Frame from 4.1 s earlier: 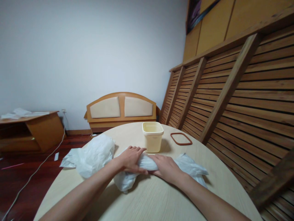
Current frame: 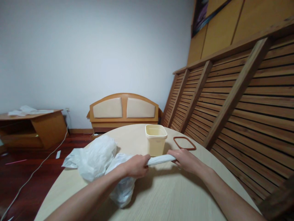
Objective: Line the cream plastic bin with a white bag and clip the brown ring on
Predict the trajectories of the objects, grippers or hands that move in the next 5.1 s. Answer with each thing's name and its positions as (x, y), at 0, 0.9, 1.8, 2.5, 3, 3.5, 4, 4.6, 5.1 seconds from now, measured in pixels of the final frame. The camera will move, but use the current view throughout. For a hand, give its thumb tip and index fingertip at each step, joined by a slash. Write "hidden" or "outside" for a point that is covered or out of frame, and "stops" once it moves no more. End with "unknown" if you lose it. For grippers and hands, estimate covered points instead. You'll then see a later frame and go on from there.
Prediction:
white plastic bag with contents: (125, 178) (125, 183) (135, 185) (132, 189) (131, 189) (136, 189) stops
left hand: (148, 169)/(151, 164) (158, 151)/(156, 163) (156, 152)/(158, 149) (158, 164)/(156, 160) (162, 160)/(156, 168) (161, 159)/(160, 149) (157, 159)/(158, 155) (159, 155)/(157, 152) (156, 159)/(156, 157)
right hand: (173, 159)/(171, 162) (170, 157)/(168, 156) (159, 160)/(158, 159) (161, 158)/(158, 158) (162, 154)/(157, 151) (161, 152)/(160, 150) (163, 157)/(161, 151) (160, 157)/(160, 153) (160, 153)/(162, 150)

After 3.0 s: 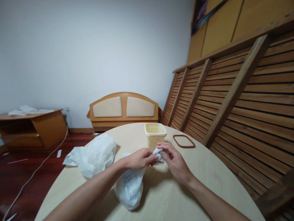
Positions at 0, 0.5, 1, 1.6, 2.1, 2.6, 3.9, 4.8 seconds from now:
white plastic bag with contents: (130, 184) (135, 185) (136, 186) (136, 184) (136, 184) (136, 185) (138, 184) (139, 180)
left hand: (160, 157)/(155, 164) (160, 156)/(159, 146) (157, 156)/(158, 152) (158, 152)/(156, 150) (156, 156)/(155, 154) (161, 156)/(157, 151) (157, 154)/(158, 153) (144, 179)/(148, 149)
right hand: (161, 151)/(156, 148) (160, 149)/(159, 147) (162, 154)/(160, 148) (159, 154)/(159, 151) (159, 150)/(162, 147) (157, 152)/(161, 154) (157, 152)/(159, 152) (156, 176)/(152, 154)

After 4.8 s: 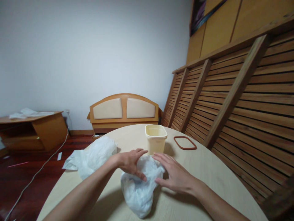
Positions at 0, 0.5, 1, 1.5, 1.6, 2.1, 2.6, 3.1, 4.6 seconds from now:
white plastic bag with contents: (140, 185) (148, 186) (153, 176) (182, 168) (188, 164) (209, 160) (209, 160) (209, 162) (196, 163)
empty white plastic bag: (95, 157) (95, 157) (95, 157) (95, 157) (95, 157) (95, 157) (95, 157) (89, 160) (135, 183)
left hand: (144, 184)/(149, 152) (153, 171)/(150, 149) (149, 197)/(150, 159) (149, 181)/(152, 172) (150, 181)/(152, 172) (149, 181)/(152, 172) (150, 182)/(152, 173) (120, 149)/(117, 141) (130, 154)/(131, 148)
right hand: (157, 181)/(152, 158) (152, 213)/(147, 162) (155, 204)/(149, 167) (178, 174)/(179, 157) (182, 168)/(186, 154) (187, 155)/(197, 146) (182, 151)/(193, 143) (176, 150)/(183, 140) (152, 145)/(151, 143)

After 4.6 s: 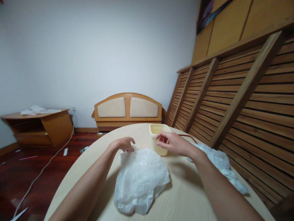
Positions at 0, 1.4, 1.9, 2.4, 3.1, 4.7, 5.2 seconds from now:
empty white plastic bag: (140, 179) (160, 166) (166, 164) (171, 169) (172, 174) (174, 153) (186, 161)
left hand: (135, 151)/(135, 146) (148, 141)/(146, 138) (147, 131)/(144, 133) (150, 129)/(150, 130) (159, 144)/(160, 134) (148, 142)/(149, 142) (167, 187)/(179, 176)
right hand: (157, 143)/(156, 141) (175, 125)/(175, 127) (185, 123)/(186, 125) (173, 128)/(171, 124) (175, 126)/(172, 128) (193, 120)/(193, 112) (192, 124)/(187, 115)

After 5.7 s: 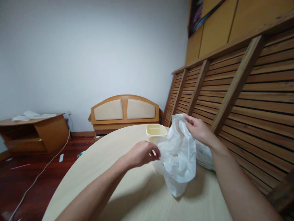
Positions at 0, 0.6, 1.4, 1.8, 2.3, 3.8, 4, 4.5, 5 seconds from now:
empty white plastic bag: (177, 155) (151, 161) (164, 149) (162, 155) (157, 167) (154, 156) (146, 144) (151, 132) (149, 121)
left hand: (158, 159)/(160, 159) (149, 133)/(146, 134) (140, 129)/(137, 133) (148, 130)/(140, 131) (150, 134)/(141, 134) (144, 133)/(143, 129) (137, 125)/(134, 123) (134, 121)/(131, 121) (136, 129)/(137, 133)
right hand: (183, 123)/(179, 116) (160, 139)/(157, 124) (202, 122)/(199, 117) (170, 123)/(167, 117) (154, 143)/(148, 128) (151, 146)/(151, 125) (150, 161)/(155, 120) (168, 132)/(161, 124) (162, 128)/(161, 117)

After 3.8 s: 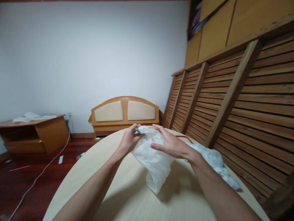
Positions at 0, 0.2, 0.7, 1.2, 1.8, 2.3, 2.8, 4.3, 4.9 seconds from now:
empty white plastic bag: (154, 158) (146, 146) (151, 134) (149, 123) (147, 135) (151, 136) (152, 132) (154, 131) (157, 136)
cream plastic bin: (152, 135) (152, 135) (152, 135) (152, 135) (157, 150) (156, 156) (155, 156) (155, 161) (155, 161)
left hand: (144, 134)/(142, 131) (136, 126)/(133, 125) (134, 123)/(131, 123) (135, 131)/(137, 134) (139, 131)/(141, 125) (142, 143)/(149, 125) (142, 135)/(150, 125) (149, 141)/(158, 135) (152, 129)/(154, 135)
right hand: (151, 147)/(151, 126) (150, 162)/(155, 122) (167, 134)/(161, 126) (162, 129)/(160, 118) (162, 142)/(156, 140) (161, 153)/(158, 148) (157, 142)/(155, 132) (159, 143)/(162, 152) (165, 130)/(165, 132)

